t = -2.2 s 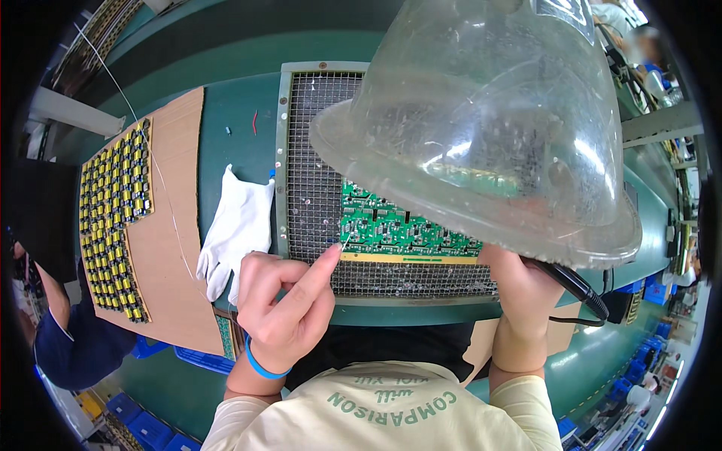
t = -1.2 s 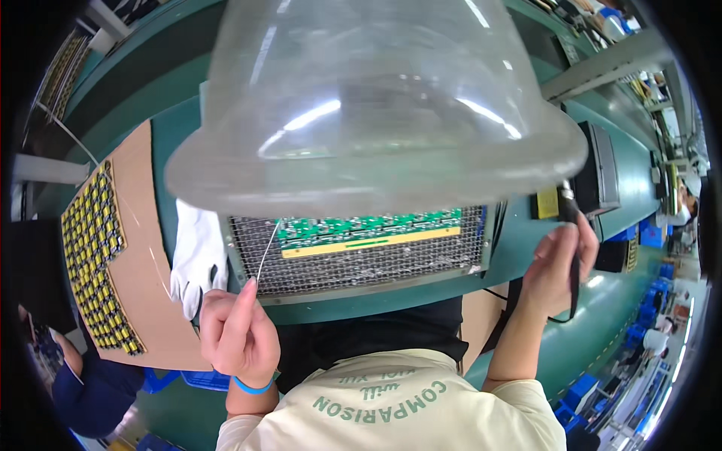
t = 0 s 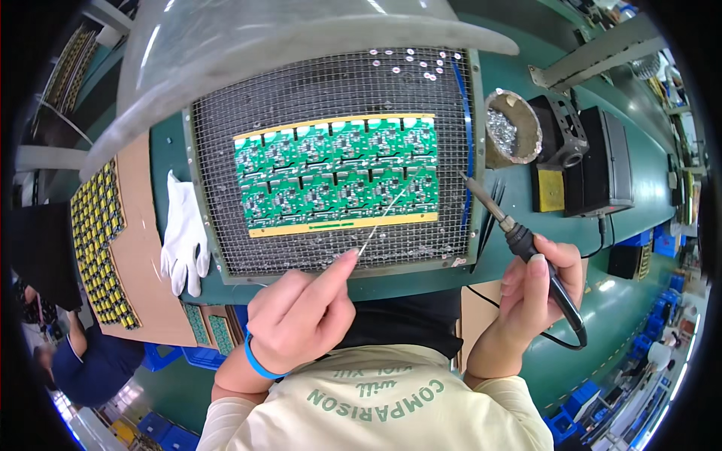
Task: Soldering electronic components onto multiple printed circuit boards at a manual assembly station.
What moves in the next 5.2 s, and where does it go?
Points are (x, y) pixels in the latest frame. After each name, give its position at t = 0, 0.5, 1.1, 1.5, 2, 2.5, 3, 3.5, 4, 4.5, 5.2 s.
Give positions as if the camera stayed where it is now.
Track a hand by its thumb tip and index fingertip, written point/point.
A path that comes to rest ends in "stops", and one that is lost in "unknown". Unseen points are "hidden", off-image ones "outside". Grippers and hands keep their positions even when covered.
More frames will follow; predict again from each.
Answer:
soldering iron with black handle: (521, 241) (517, 226) (559, 209) (553, 211) (519, 187) (541, 210) (546, 215) (491, 229) (495, 244) (469, 275) (547, 278)
thin silver solder wire: (363, 247) (283, 256) (208, 267) hidden hidden hidden hidden (324, 233) hidden hidden hidden
left hand: (322, 284)/(346, 253) (259, 292)/(267, 262) (200, 285)/(195, 272) (288, 244)/(292, 233) (317, 227)/(331, 210) (312, 233)/(321, 214) (301, 242)/(304, 236) (312, 249)/(313, 239) (318, 241)/(322, 232) (319, 235)/(327, 224) (306, 242)/(307, 231)
right hand: (536, 257)/(537, 243) (533, 245)/(532, 228) (562, 225)/(565, 211) (561, 227)/(563, 216) (518, 206)/(537, 189) (548, 229)/(563, 217) (534, 225)/(548, 210) (485, 249)/(507, 232) (456, 237)/(490, 217) (417, 237)/(464, 218) (539, 227)/(555, 212)

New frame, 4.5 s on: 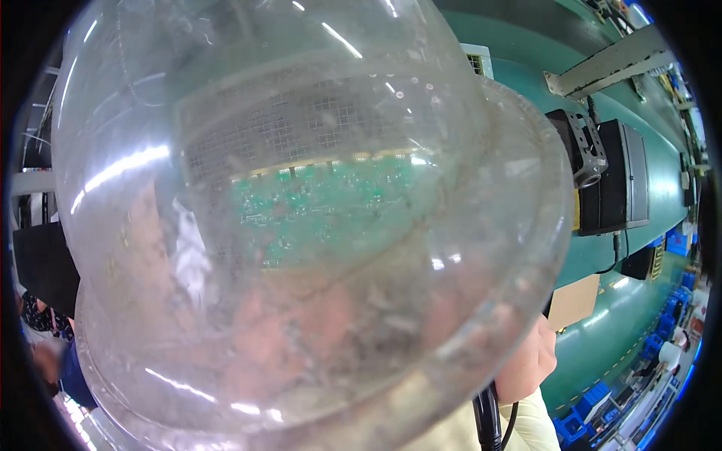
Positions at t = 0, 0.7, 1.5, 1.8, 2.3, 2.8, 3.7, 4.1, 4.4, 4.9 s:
soldering iron with black handle: (474, 333) (557, 311) (520, 289) (500, 278) hidden hidden (452, 255) (441, 267) (499, 261) (552, 235)
thin silver solder wire: hidden hidden (333, 255) hidden hidden hidden (300, 260) (307, 269) (307, 279) (306, 257)
left hand: (325, 277)/(332, 270) (313, 284)/(313, 276) (307, 277)/(310, 268) (305, 282)/(309, 272) (308, 292)/(311, 284) (308, 297)/(312, 285) (291, 297)/(282, 275) (290, 299)/(288, 273) (296, 309)/(295, 291) (278, 295)/(274, 276)
right hand: (424, 290)/(473, 275) (553, 258)/(571, 243) (492, 296)/(516, 274) (476, 293)/(502, 273) (497, 287)/(512, 271) (555, 253)/(562, 241) (470, 294)/(480, 260) (470, 287)/(487, 252) (545, 270)/(539, 267) (559, 251)/(562, 245)

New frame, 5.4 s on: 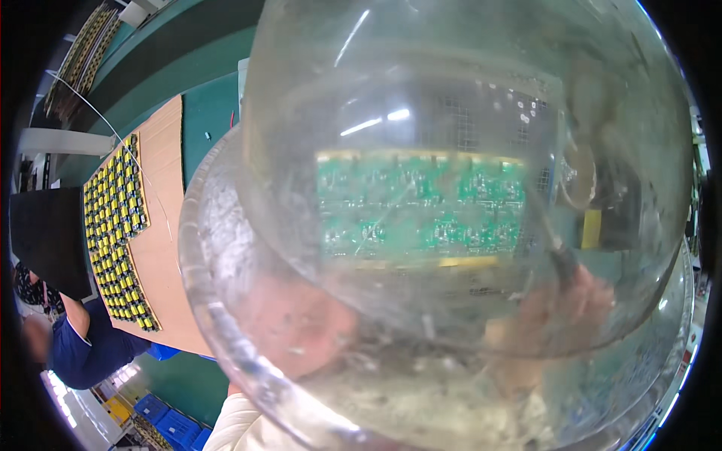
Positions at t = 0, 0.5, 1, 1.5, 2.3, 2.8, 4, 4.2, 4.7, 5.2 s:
soldering iron with black handle: (565, 265) (516, 258) (503, 285) (454, 282) (482, 275) hidden (496, 251) (475, 243) (504, 236) (476, 246)
thin silver solder wire: hidden hidden hidden hidden hidden (308, 254) (307, 249) (294, 264) (299, 259) (305, 254)
left hand: (334, 270)/(331, 258) (325, 284)/(322, 270) (346, 297)/(337, 279) (334, 299)/(323, 286) (348, 285)/(335, 269) (294, 275)/(285, 264) (290, 273)/(289, 258) (289, 279)/(286, 264) (303, 281)/(295, 277) (283, 274)/(283, 261)
right hand: (575, 297)/(583, 273) (507, 293)/(531, 268) (495, 311)/(520, 292) (450, 311)/(484, 303) (474, 308)/(503, 282) (578, 297)/(575, 276) (503, 270)/(516, 257) (493, 262)/(508, 248) (501, 261)/(511, 246) (493, 261)/(479, 268)

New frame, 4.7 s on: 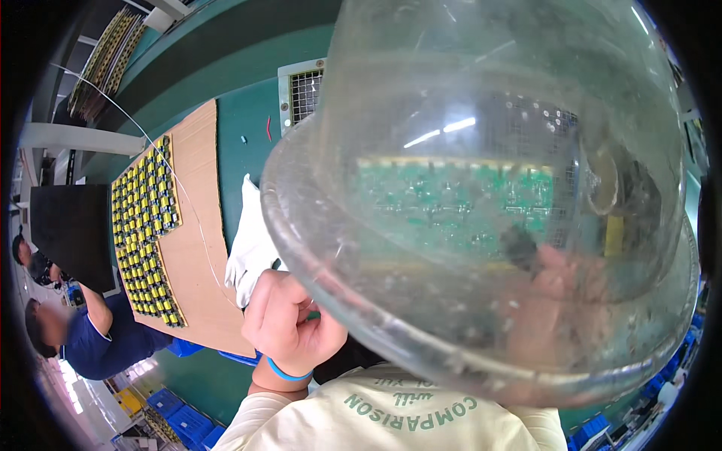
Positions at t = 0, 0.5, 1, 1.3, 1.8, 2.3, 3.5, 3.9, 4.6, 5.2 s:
soldering iron with black handle: (520, 248) (494, 258) (512, 261) (533, 257) (498, 293) (463, 280) (447, 286) (616, 279) (574, 275) (422, 257)
thin silver solder wire: (320, 260) (325, 255) (330, 251) (326, 255) (329, 258) (330, 256) (319, 258) (308, 250) (313, 246) (318, 242)
left hand: (322, 282)/(315, 277) (303, 273)/(303, 261) (307, 280)/(314, 252) (300, 283)/(306, 257) (306, 286)/(313, 260) (307, 284)/(313, 257) (297, 286)/(302, 260) (289, 280)/(290, 257) (293, 275)/(296, 252) (294, 276)/(296, 247)
right hand: (516, 273)/(527, 258) (509, 273)/(496, 280) (535, 253)/(515, 259) (541, 245)/(519, 248) (515, 296)/(527, 276) (468, 307)/(494, 287) (446, 314)/(478, 301) (630, 288)/(631, 279) (584, 298)/(587, 281) (433, 283)/(452, 265)

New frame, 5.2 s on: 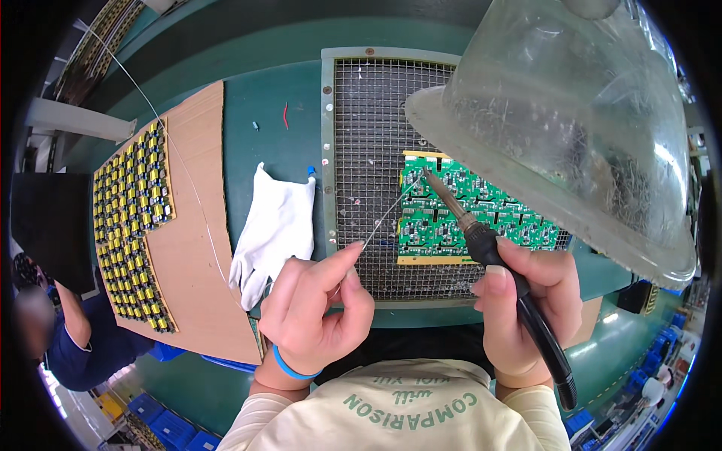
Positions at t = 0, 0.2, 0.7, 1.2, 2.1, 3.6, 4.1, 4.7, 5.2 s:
soldering iron with black handle: (485, 248) (487, 246) (494, 252) (475, 253) (485, 259) (470, 280) (542, 279) (558, 287) (571, 288)
thin silver solder wire: (369, 238) (369, 237) (361, 238) (372, 232) (361, 242) (350, 253) (355, 274) (374, 265) (413, 254)
left hand: (337, 276)/(348, 244) (339, 275)/(351, 244) (333, 274)/(342, 244) (342, 270)/(350, 242) (333, 277)/(342, 248) (323, 288)/(331, 260) (329, 304)/(346, 286) (348, 292)/(368, 275) (379, 286)/(404, 268)
right hand: (499, 270)/(510, 254) (498, 268)/(511, 254) (505, 273)/(518, 257) (471, 280)/(499, 257) (505, 279)/(515, 264) (449, 316)/(489, 289) (565, 305)/(561, 285) (585, 305)/(575, 290) (597, 306)/(587, 292)

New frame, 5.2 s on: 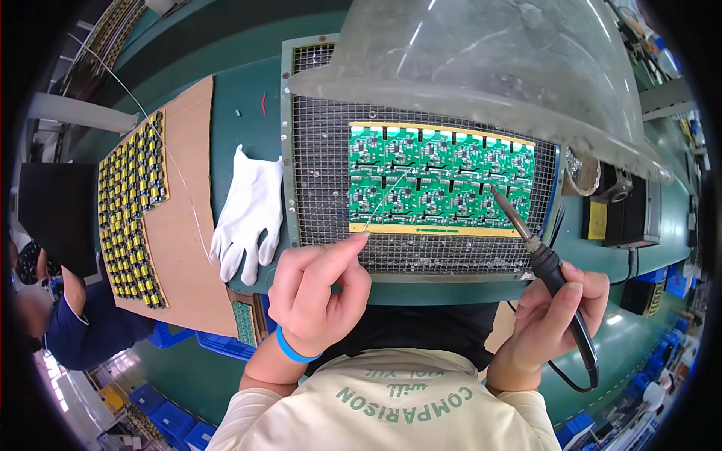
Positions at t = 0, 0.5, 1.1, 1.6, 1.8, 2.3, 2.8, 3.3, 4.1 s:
soldering iron with black handle: (546, 266) (560, 263) (570, 262) (595, 246) (605, 238) (585, 228) (571, 261) (567, 265) (571, 270)
thin silver solder wire: (369, 223) (405, 223) (433, 228) (429, 224) (428, 223) (441, 237) (477, 223) (470, 247) (445, 253)
left hand: (338, 256)/(355, 235) (369, 259)/(392, 236) (395, 257)/(423, 236) (401, 255)/(424, 236) (403, 253)/(417, 230) (415, 250)/(432, 238) (452, 244)/(471, 226) (437, 274)/(465, 250) (417, 269)/(438, 252)
right hand: (576, 286)/(567, 272) (588, 285)/(577, 269) (598, 281)/(585, 268) (614, 262)/(604, 254) (617, 257)/(611, 246) (585, 244)/(591, 236) (579, 281)/(582, 270) (574, 284)/(578, 274) (583, 290)/(583, 275)

